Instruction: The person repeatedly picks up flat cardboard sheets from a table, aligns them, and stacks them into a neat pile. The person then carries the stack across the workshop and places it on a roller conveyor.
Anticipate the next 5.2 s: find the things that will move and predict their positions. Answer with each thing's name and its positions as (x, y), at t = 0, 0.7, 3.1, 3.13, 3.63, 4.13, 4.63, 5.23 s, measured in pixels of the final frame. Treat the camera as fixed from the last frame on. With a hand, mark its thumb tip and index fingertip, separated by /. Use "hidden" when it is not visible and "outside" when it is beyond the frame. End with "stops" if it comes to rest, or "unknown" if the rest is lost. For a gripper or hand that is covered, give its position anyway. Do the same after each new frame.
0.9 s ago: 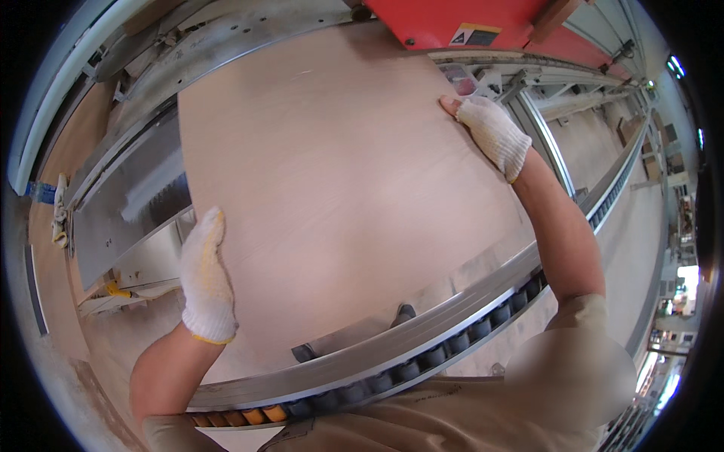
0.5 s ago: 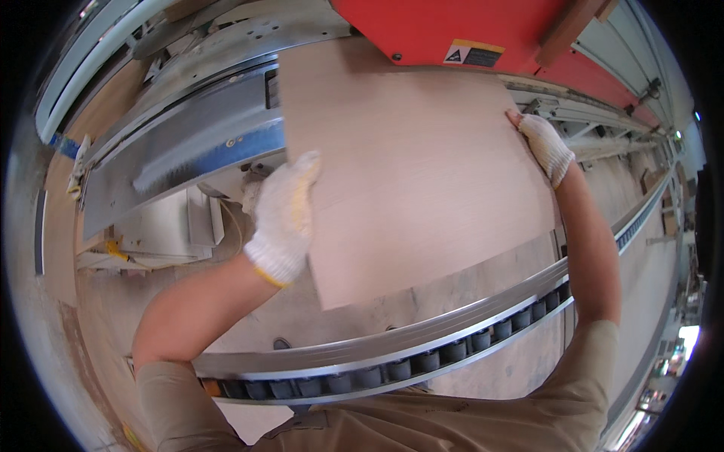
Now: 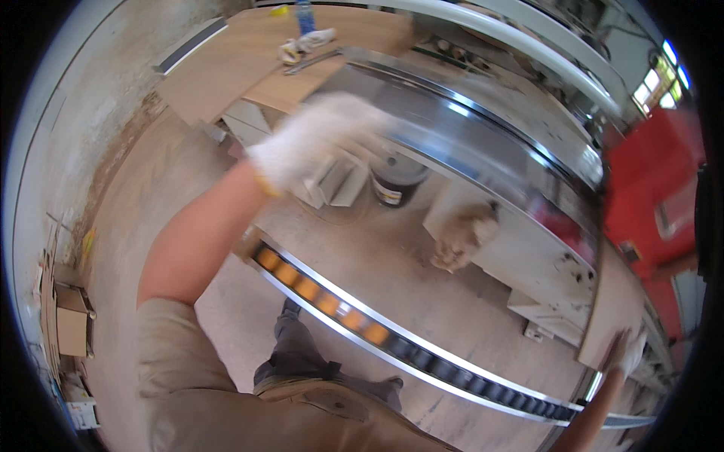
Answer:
large tan rectangular board: (614, 307) (671, 311) (671, 311) (671, 311) (671, 311) hidden hidden hidden
large tan board with notched corners: (217, 70) (204, 104) (423, 172) (427, 178) (438, 177) (415, 171) (427, 184) (446, 193)
left hand: (382, 128)/(376, 144) (192, 136)/(202, 135) (212, 117)/(225, 122) (213, 114)/(227, 122) (216, 116)/(231, 124) (227, 125)/(238, 132) (258, 135)/(269, 144) (259, 125)/(270, 134)
right hand: (632, 333)/(646, 330) (251, 160)/(263, 168) (563, 261)/(553, 267) (566, 263)/(555, 269) (573, 262)/(566, 274) (589, 281)/(580, 283) (606, 297)/(598, 296) (611, 288)/(604, 294)

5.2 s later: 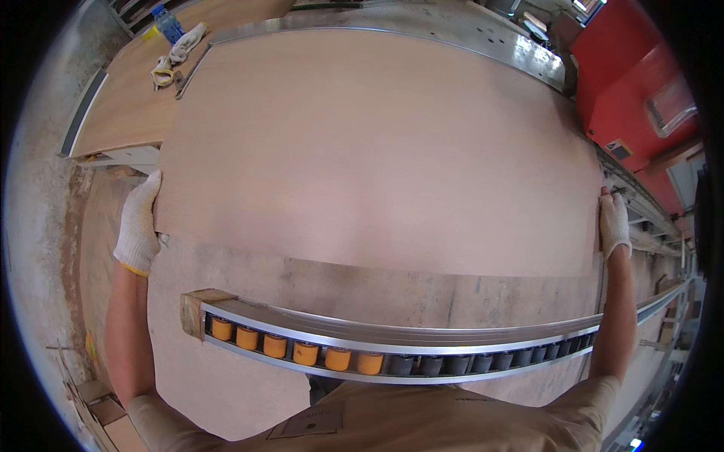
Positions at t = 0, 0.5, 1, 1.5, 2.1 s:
large tan board with notched corners: (390, 153) (405, 151) (476, 170) (563, 191) (615, 221)
left hand: (154, 172)/(172, 173) (179, 175)/(197, 180) (260, 179)/(275, 189) (429, 183)/(426, 207) (561, 205)/(542, 221)
right hand: (605, 190)/(599, 197) (612, 198)/(608, 197) (630, 210)/(627, 209) (533, 283)/(545, 242) (606, 242)/(617, 217)

